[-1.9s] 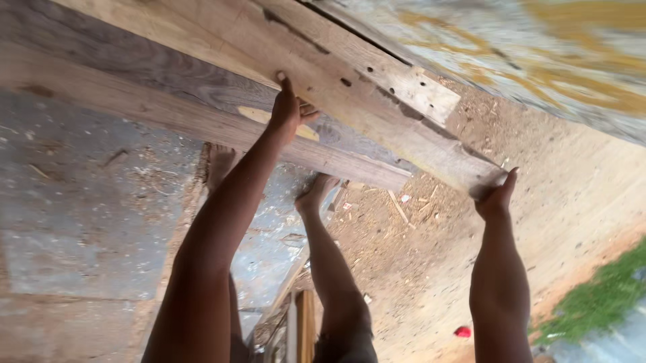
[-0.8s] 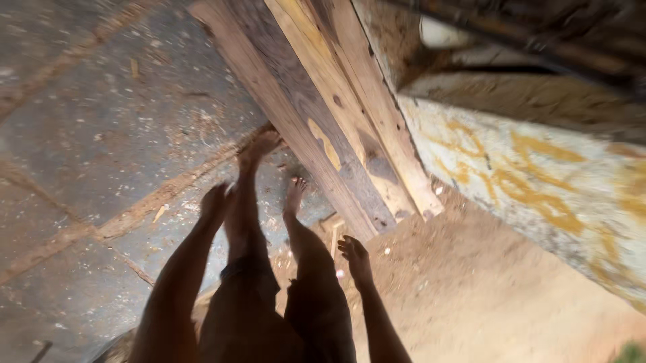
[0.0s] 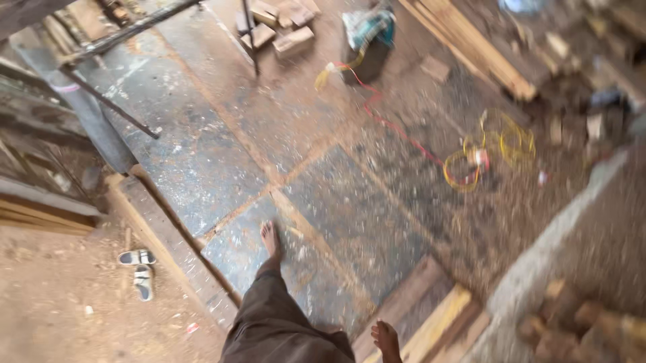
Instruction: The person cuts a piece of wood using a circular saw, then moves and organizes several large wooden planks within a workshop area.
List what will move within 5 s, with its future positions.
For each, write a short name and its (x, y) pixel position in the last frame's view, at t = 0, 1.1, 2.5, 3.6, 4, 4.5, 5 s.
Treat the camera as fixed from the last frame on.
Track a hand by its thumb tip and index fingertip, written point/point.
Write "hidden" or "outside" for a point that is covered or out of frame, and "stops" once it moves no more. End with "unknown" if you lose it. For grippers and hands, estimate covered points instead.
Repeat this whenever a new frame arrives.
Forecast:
left hand: (284, 255)/(279, 250) (173, 73)/(166, 78) outside (54, 12)/(69, 31) (102, 31)/(115, 48) (118, 38)/(130, 62) outside
right hand: (375, 313)/(372, 317) (271, 4)/(273, 13) outside outside outside outside outside

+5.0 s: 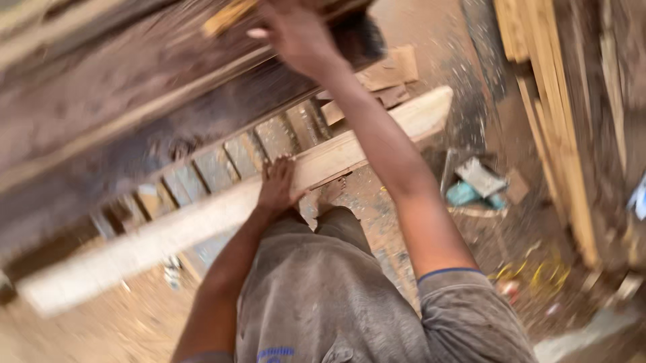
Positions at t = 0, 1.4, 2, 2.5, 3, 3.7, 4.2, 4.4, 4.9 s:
long pale wooden beam: (247, 200) (306, 170) (313, 167) (309, 169) (304, 174) (264, 197) (259, 189) (252, 191) (248, 197)
wooden marking gauge: (234, 14) (380, 142) (378, 143) (396, 136) (399, 134) (340, 171) (255, 263) (245, 291) (214, 308)
left hand: (303, 189)/(293, 159) (314, 191)/(309, 153) (314, 191)/(311, 152) (308, 194)/(307, 154) (309, 192)/(308, 154) (304, 189)/(299, 160) (61, 288)/(39, 287) (16, 299)/(11, 301) (37, 284)/(67, 278)
right hand: (272, 39)/(268, 13) (358, 142)/(372, 143) (364, 142)/(378, 142) (373, 138)/(387, 137) (379, 132)/(391, 133) (335, 166)/(347, 165) (274, 249)/(269, 245) (268, 272)/(265, 267) (243, 285)/(250, 274)

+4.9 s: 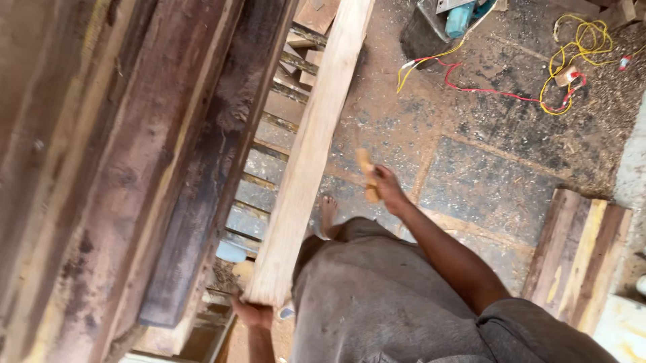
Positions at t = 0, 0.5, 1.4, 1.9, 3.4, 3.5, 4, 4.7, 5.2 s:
long pale wooden beam: (318, 126) (346, 141) (350, 129) (350, 144) (352, 73) (351, 76) (348, 107) (317, 135) (318, 126)
wooden marking gauge: (368, 176) (341, 202) (352, 204) (352, 185) (365, 139) (361, 138) (339, 192) (285, 211) (346, 139)
left hand: (233, 286)/(247, 281) (305, 215)/(335, 211) (318, 194)/(351, 188) (316, 201)/(348, 195) (315, 201)/(295, 184) (344, 202)/(312, 174) (310, 259)/(292, 230) (270, 290)/(249, 270) (261, 303)/(242, 305)
right hand: (372, 168)/(369, 166) (342, 209)/(347, 194) (350, 211)/(363, 196) (349, 201)/(360, 190) (352, 130)/(344, 138) (348, 130)/(341, 139) (319, 188)/(316, 190) (273, 220)/(285, 221) (350, 132)/(345, 124)

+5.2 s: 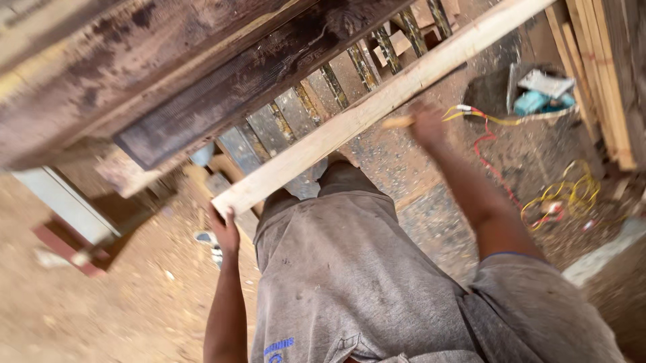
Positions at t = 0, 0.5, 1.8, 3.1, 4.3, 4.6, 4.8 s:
long pale wooden beam: (394, 93) (390, 96) (326, 139) (314, 161) (313, 155) (322, 136) (318, 131)
wooden marking gauge: (404, 122) (457, 66) (363, 74) (239, 184) (194, 203) (308, 111) (386, 61)
left hand: (232, 207)/(211, 198) (214, 222)/(213, 202) (227, 203)/(230, 228) (254, 174)/(253, 205) (256, 172)/(260, 198) (252, 170)/(257, 194) (250, 171)/(255, 189)
right hand: (411, 119)/(412, 109) (467, 73)/(446, 35) (365, 81)/(363, 85) (242, 186)/(218, 188) (208, 205)/(191, 199) (308, 111)/(300, 103) (389, 65)/(392, 63)

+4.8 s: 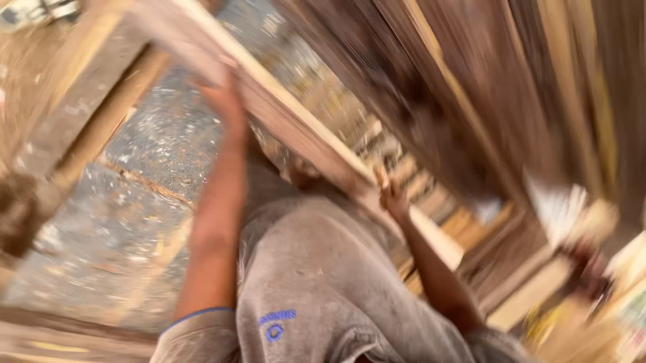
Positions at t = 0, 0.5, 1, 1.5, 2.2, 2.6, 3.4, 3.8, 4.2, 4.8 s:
long pale wooden beam: (303, 136) (337, 180) (344, 178) (344, 178) (344, 178) (344, 178) (401, 216) (394, 210) stops
wooden marking gauge: (382, 178) (411, 265) (354, 289) (389, 302) (437, 247) (426, 237) (422, 231) (419, 227) (414, 224) (401, 210)
left hand: (228, 64)/(200, 74) (277, 144)/(253, 137) (288, 154)/(287, 151) (280, 275)/(273, 279) (367, 243)/(360, 237) (402, 253)/(399, 245) (442, 258)/(419, 245) (443, 254)/(416, 248) (443, 255)/(419, 250) (446, 257)/(422, 250)
right hand: (381, 183)/(380, 184) (415, 264)/(405, 264) (363, 296)/(352, 299) (395, 310)/(387, 306) (445, 262)/(448, 254) (439, 251)/(434, 245) (428, 248)/(427, 243) (425, 243)/(427, 235) (420, 241)/(422, 230) (414, 230)/(415, 219)

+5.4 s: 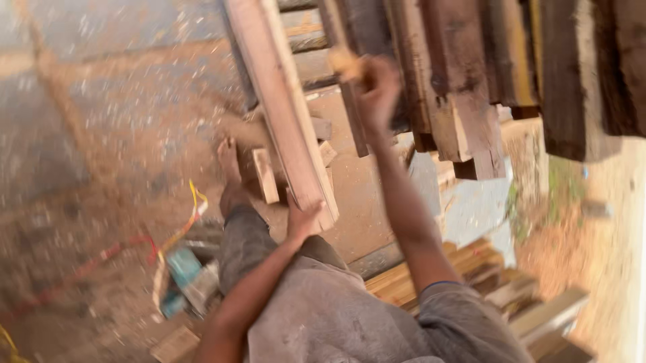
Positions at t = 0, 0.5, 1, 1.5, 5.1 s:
long pale wooden beam: (264, 45) (250, 12) outside outside hidden
wooden marking gauge: (348, 66) outside outside outside hidden
teal circular saw: (190, 282) hidden hidden hidden (230, 183)
left hand: (323, 205)/(297, 189) (222, 167)/(214, 165) outside outside unknown
right hand: (354, 73)/(363, 64) outside (265, 157)/(319, 122) (256, 138)/(308, 111) (251, 201)/(264, 207)

